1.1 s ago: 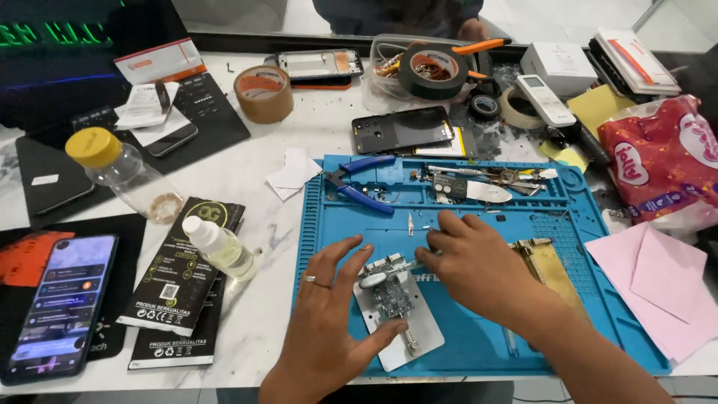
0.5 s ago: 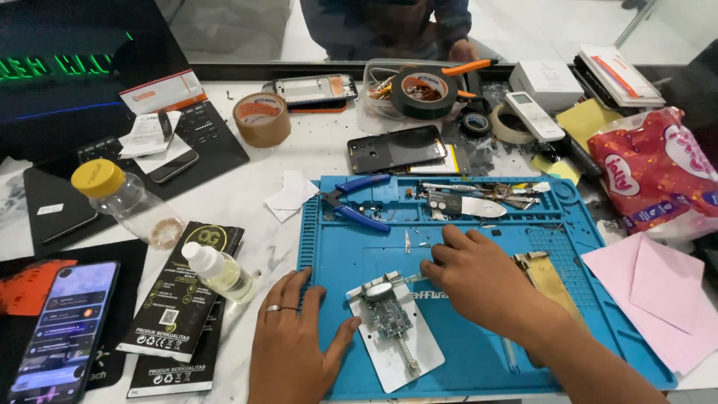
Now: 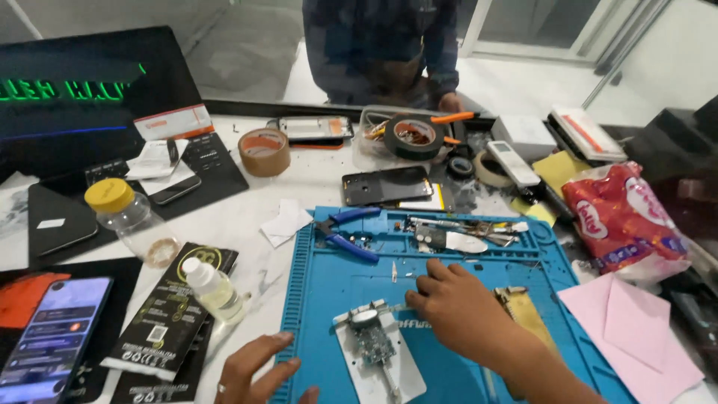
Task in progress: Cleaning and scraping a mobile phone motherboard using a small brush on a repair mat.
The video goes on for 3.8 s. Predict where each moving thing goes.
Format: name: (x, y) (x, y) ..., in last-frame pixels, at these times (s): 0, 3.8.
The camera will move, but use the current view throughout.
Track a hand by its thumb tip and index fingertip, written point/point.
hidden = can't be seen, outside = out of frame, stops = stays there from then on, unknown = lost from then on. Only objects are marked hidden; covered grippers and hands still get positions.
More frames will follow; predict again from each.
left hand: (315, 386)/(297, 357) (337, 375)/(322, 346)
right hand: (424, 302)/(412, 298) (413, 315)/(404, 303)

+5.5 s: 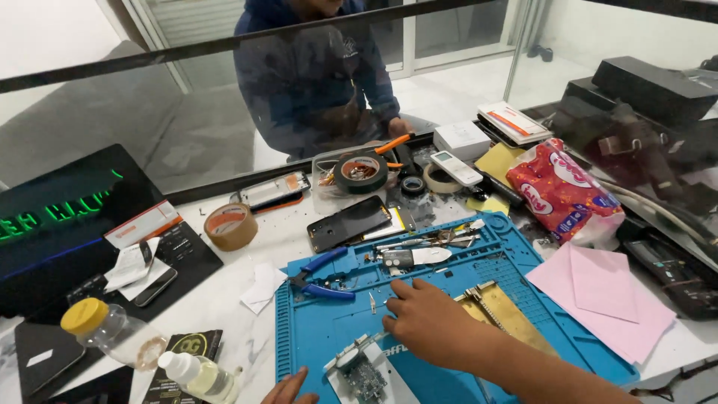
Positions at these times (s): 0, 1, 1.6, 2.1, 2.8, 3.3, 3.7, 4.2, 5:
white and pale green toothbrush: (378, 336) (381, 339) (390, 333) (404, 317) (397, 325) (394, 339) (407, 325) (400, 349) (412, 340)
phone motherboard clamped in a silver holder: (371, 385) (374, 388) (378, 388) (381, 390) (382, 390) stops
left hand: outside/(321, 402) (373, 396)/(329, 342) (379, 397)/(343, 335) stops
right hand: (397, 330)/(388, 320) (401, 334)/(388, 320) (412, 328)/(398, 317) (431, 304)/(410, 302) (419, 312)/(400, 308) (412, 325)/(401, 320) (430, 305)/(417, 309) (419, 331)/(416, 335) (438, 320)/(427, 328)

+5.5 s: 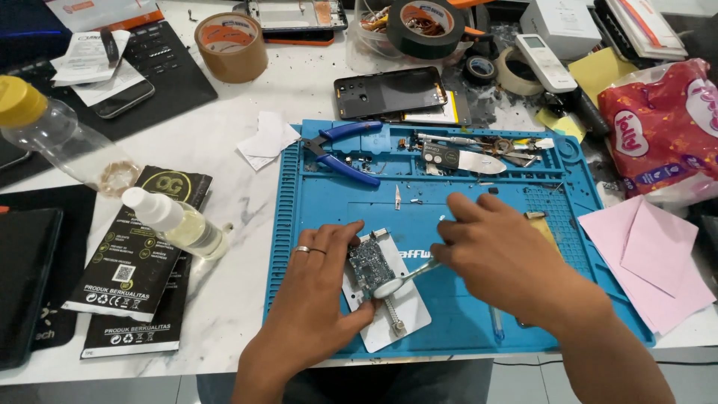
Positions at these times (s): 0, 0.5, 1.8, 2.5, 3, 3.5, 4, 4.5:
white and pale green toothbrush: (423, 269) (417, 272) (437, 244) (441, 243) (447, 240) (445, 237) (452, 241) (423, 268)
phone motherboard clamped in a silver holder: (385, 291) (384, 290) (388, 271) (388, 271) (388, 271) (388, 271) (397, 273) (390, 288)
left hand: (374, 301)/(364, 226) (373, 302)/(366, 227) (12, 339)/outside (3, 379)/outside (16, 366)/outside (117, 392)/(75, 352) (394, 333)/(383, 247) (393, 312)/(373, 241)
right hand: (456, 254)/(455, 260) (449, 263)/(450, 266) (468, 239)/(443, 230) (460, 263)/(451, 241) (472, 251)/(456, 237) (468, 254)/(451, 228) (475, 244)/(462, 233) (460, 256)/(444, 262)

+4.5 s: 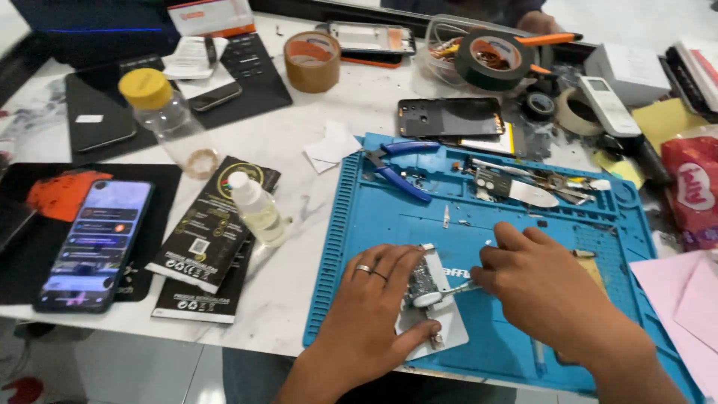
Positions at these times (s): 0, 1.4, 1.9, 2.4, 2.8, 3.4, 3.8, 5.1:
white and pale green toothbrush: (464, 288) (476, 264) (456, 255) (445, 271) (471, 269) (471, 272) (453, 286) (445, 316)
left hand: (438, 324)/(426, 253) (425, 309)/(417, 243) (424, 309)/(413, 240) (423, 310)/(410, 240) (423, 310)/(412, 242) (419, 312)/(412, 242) (419, 312)/(413, 242) (421, 319)/(410, 248)
right hand: (503, 282)/(486, 286) (517, 260)/(489, 255) (489, 253)/(470, 240) (471, 265)/(458, 257) (508, 266)/(485, 257) (507, 266)/(482, 262) (482, 274)/(480, 277) (462, 375)/(460, 321)

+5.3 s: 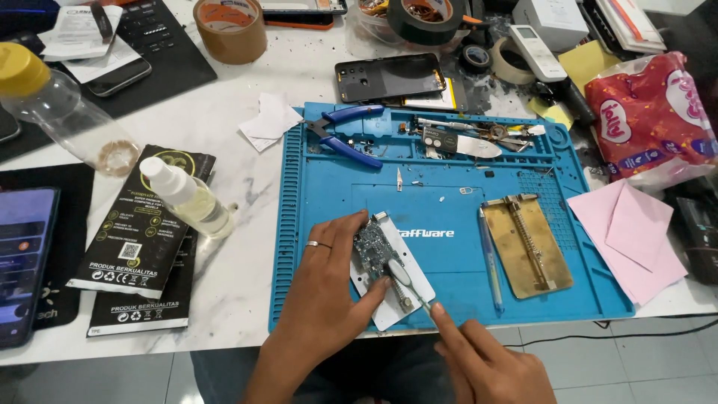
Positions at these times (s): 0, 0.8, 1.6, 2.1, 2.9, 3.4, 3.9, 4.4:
white and pale green toothbrush: (423, 301) (415, 276) (399, 256) (397, 254) (398, 274) (393, 270) (411, 263) (427, 266)
right hand: (442, 352)/(435, 306) (437, 323)/(426, 274) (422, 297)/(411, 253) (419, 292)/(406, 248) (430, 305)/(406, 270) (424, 301)/(403, 265) (438, 298)/(420, 260) (455, 298)/(438, 259)

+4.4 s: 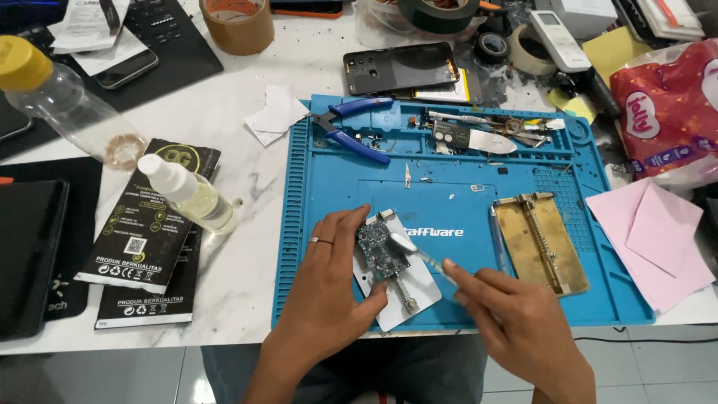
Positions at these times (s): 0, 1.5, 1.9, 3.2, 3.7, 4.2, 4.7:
white and pale green toothbrush: (434, 265) (425, 234) (424, 211) hidden hidden (445, 204) (420, 217)
left hand: (386, 282)/(371, 210) (389, 281)/(374, 212) (393, 279)/(373, 211) (389, 294)/(381, 210) (333, 267)/(327, 201) (401, 300)/(388, 209) (398, 288)/(370, 215)
right hand: (463, 299)/(446, 259) (465, 217)/(436, 218) (464, 200)/(429, 202) unknown

